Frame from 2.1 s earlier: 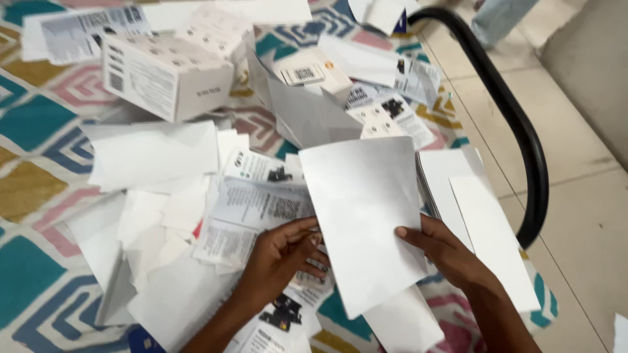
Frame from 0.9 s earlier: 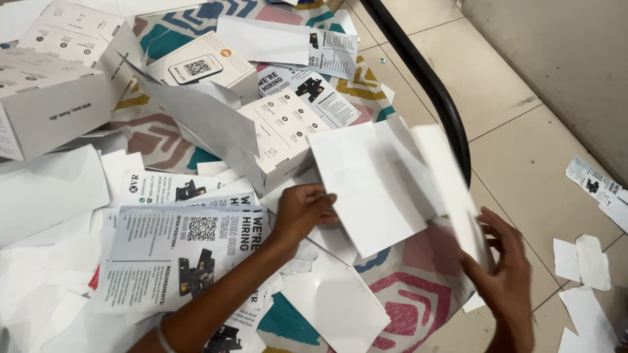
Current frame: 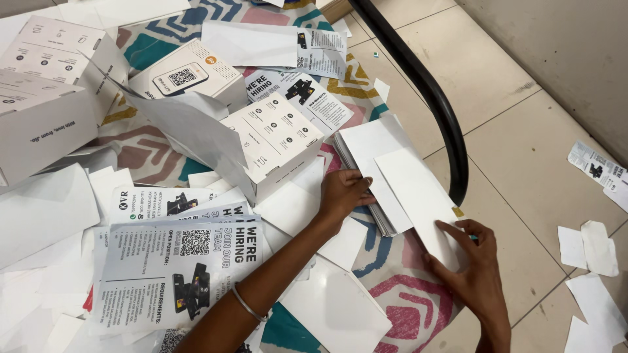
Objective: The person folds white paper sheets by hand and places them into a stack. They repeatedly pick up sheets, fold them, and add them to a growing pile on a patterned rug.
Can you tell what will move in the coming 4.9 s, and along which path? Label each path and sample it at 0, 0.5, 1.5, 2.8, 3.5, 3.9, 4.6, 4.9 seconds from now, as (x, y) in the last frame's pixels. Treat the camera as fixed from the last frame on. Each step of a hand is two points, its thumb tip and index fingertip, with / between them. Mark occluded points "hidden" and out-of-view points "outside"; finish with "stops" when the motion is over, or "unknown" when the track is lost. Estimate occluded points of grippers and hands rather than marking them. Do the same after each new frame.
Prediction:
long white card strip: (422, 206) (416, 216) (377, 231) stops
bunch of hiring flyers with white backs: (177, 275) (177, 275) (177, 275) (130, 224) (143, 270) (127, 245) (174, 248) (152, 239)
left hand: (371, 179)/(373, 180) (380, 208)/(350, 188) (379, 233)/(356, 192) (75, 276)/outside outside/(101, 240) (70, 277)/(69, 245) (96, 259)/(124, 242) (69, 248)/(108, 233)
right hand: (426, 261)/(441, 226) (428, 225)/(440, 191) (375, 196)/(388, 170) (186, 196)/(191, 181) (175, 257)/(164, 262) (175, 216)/(159, 178) (201, 178)/(204, 167) (187, 243)/(167, 248)

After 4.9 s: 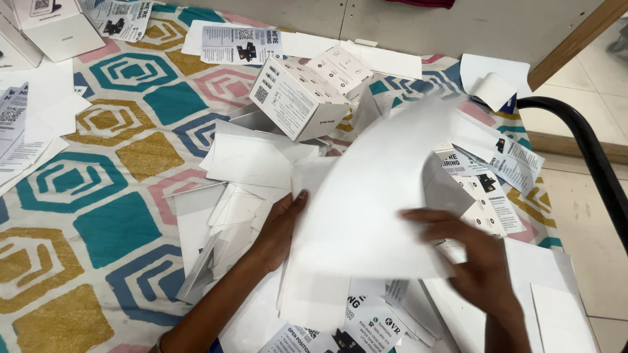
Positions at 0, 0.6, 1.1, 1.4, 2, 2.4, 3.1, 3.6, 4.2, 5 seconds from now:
bunch of hiring flyers with white backs: (358, 221) (333, 211) (377, 246) (382, 256) (368, 205) (359, 186) (357, 203) (347, 182) (352, 189) (468, 282)
left hand: (304, 195)/(318, 198) (308, 202)/(312, 193) (295, 244)/(292, 213) (308, 256)/(320, 236) (307, 223)/(305, 202) (310, 211)/(313, 189) (326, 239)/(307, 186) (310, 206)/(310, 182) (315, 205)/(318, 187) (442, 289)/(447, 290)
right hand: (428, 243)/(425, 240) (384, 226)/(382, 193) (392, 248)/(387, 232) (402, 256)/(397, 242) (364, 236)/(361, 236) (349, 235)/(361, 242) (375, 218)/(380, 222) (343, 236)/(343, 236) (346, 239)/(345, 245) (491, 333)/(484, 324)

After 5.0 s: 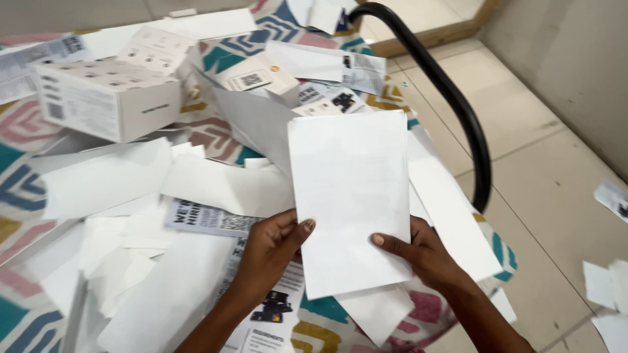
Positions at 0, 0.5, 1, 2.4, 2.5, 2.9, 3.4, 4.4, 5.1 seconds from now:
long white card strip: (457, 218) (449, 211) (527, 188) (453, 209) (442, 207) stops
bunch of hiring flyers with white backs: (351, 204) (380, 211) (424, 178) (408, 169) (401, 168) stops
left hand: (310, 223)/(322, 221) (351, 219)/(356, 217) (396, 185)/(402, 185) (428, 197)/(393, 181) (422, 187)/(385, 176) (419, 180)/(379, 162) (415, 182)/(375, 167) (416, 166)/(372, 154) (415, 174)/(376, 144)
right hand: (375, 237)/(378, 231) (445, 258)/(485, 220) (528, 249)/(555, 219) (453, 192)/(460, 170) (441, 175)/(453, 153) (432, 154)/(444, 136) (427, 161)/(445, 138) (421, 154)/(442, 133) (410, 161)/(430, 130)

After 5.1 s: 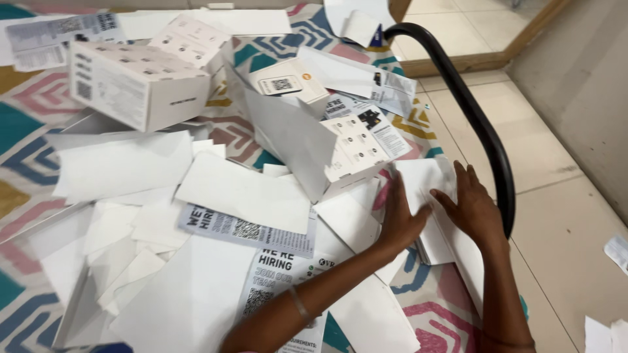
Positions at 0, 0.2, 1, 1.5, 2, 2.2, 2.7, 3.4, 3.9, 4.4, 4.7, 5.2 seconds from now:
bunch of flyer and white card sheets: (245, 206) (245, 206) (229, 223) (186, 214) (181, 226) (196, 239) (251, 252) (256, 266) (240, 254) (231, 253) (230, 278) (239, 274)
single hiring flyer: (280, 289) (280, 289) (280, 289) (280, 289) (327, 261) (335, 278) (336, 272) (273, 276) (252, 258) (243, 256) hidden hidden
large creased white sheet: (285, 135) (285, 135) (285, 135) (285, 135) (285, 135) (285, 135) (285, 135) (285, 135) (288, 152) (268, 135) (217, 210) (216, 242)
left hand: (435, 205)/(398, 168) (382, 259)/(385, 238) (232, 267)/(221, 242) (167, 241)/(136, 209) (147, 247)/(115, 200) (160, 254)/(148, 205) (198, 252)/(241, 239) (229, 263)/(233, 245) (195, 249)/(172, 225) (175, 244)/(189, 238) (174, 242)/(191, 249) (186, 251)/(168, 230)
right hand: (431, 191)/(456, 162) (399, 219)/(405, 187) (252, 290)/(235, 255) (287, 313)/(249, 311) (302, 262)/(281, 232) (318, 271)/(315, 263) (281, 258)/(274, 249) (285, 218)/(262, 209) (266, 136)/(284, 112) (283, 99)/(287, 77) (262, 195)/(261, 173) (240, 236)/(255, 200)

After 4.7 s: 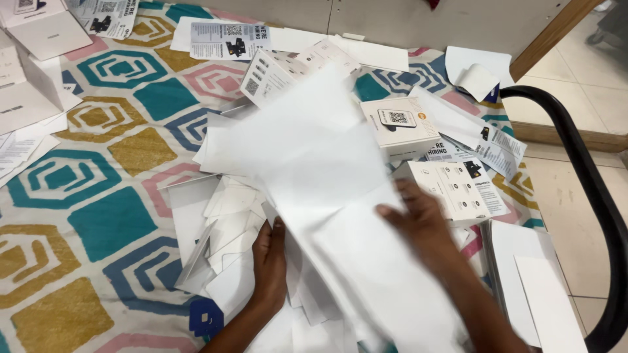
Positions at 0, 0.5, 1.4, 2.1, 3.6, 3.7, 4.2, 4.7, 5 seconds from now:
bunch of flyer and white card sheets: (309, 270) (327, 268) (408, 216) (375, 220) (364, 210) (364, 210) (364, 221) (373, 195) (330, 150)
large creased white sheet: (334, 206) (319, 234) (447, 184) (385, 213) (364, 213) (365, 213) (364, 224) (373, 195) (330, 150)
left hand: (279, 223)/(286, 233) (300, 233)/(283, 211) (334, 223)/(331, 214) (336, 232)/(335, 224) (325, 219)/(327, 197) (328, 215)/(328, 199) (322, 220)/(323, 192) (323, 210)/(324, 191) (295, 186)/(293, 164)
right hand: (379, 204)/(381, 184) (342, 235)/(361, 207) (420, 238)/(423, 220) (380, 240)/(385, 225) (362, 229)/(370, 213) (363, 227)/(371, 211) (362, 229)/(374, 212) (366, 222)/(374, 218) (392, 215)/(380, 191)

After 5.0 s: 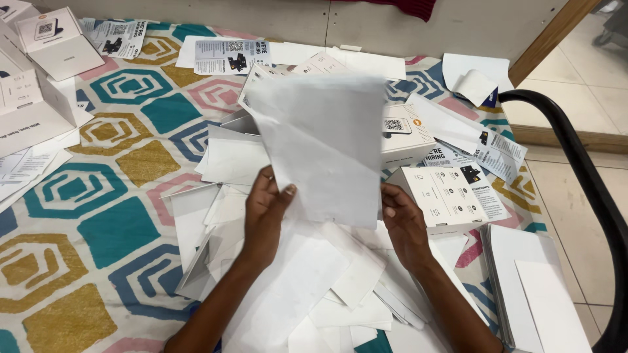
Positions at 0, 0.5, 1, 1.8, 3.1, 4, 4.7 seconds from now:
bunch of flyer and white card sheets: (326, 152) (329, 151) (361, 187) (365, 191) (361, 186) (350, 224) (368, 241)
large creased white sheet: (326, 152) (329, 151) (361, 187) (365, 194) (361, 188) (350, 224) (368, 241)
left hand: (291, 188)/(289, 167) (295, 191)/(291, 167) (319, 209)/(317, 186) (328, 219)/(321, 190) (318, 206)/(314, 195) (341, 208)/(361, 163) (322, 167)/(341, 181)
right hand: (390, 215)/(378, 192) (383, 232)/(370, 206) (374, 217)/(378, 218) (365, 221)/(385, 244) (358, 217)/(380, 239) (363, 251)/(354, 233) (407, 226)/(428, 176)

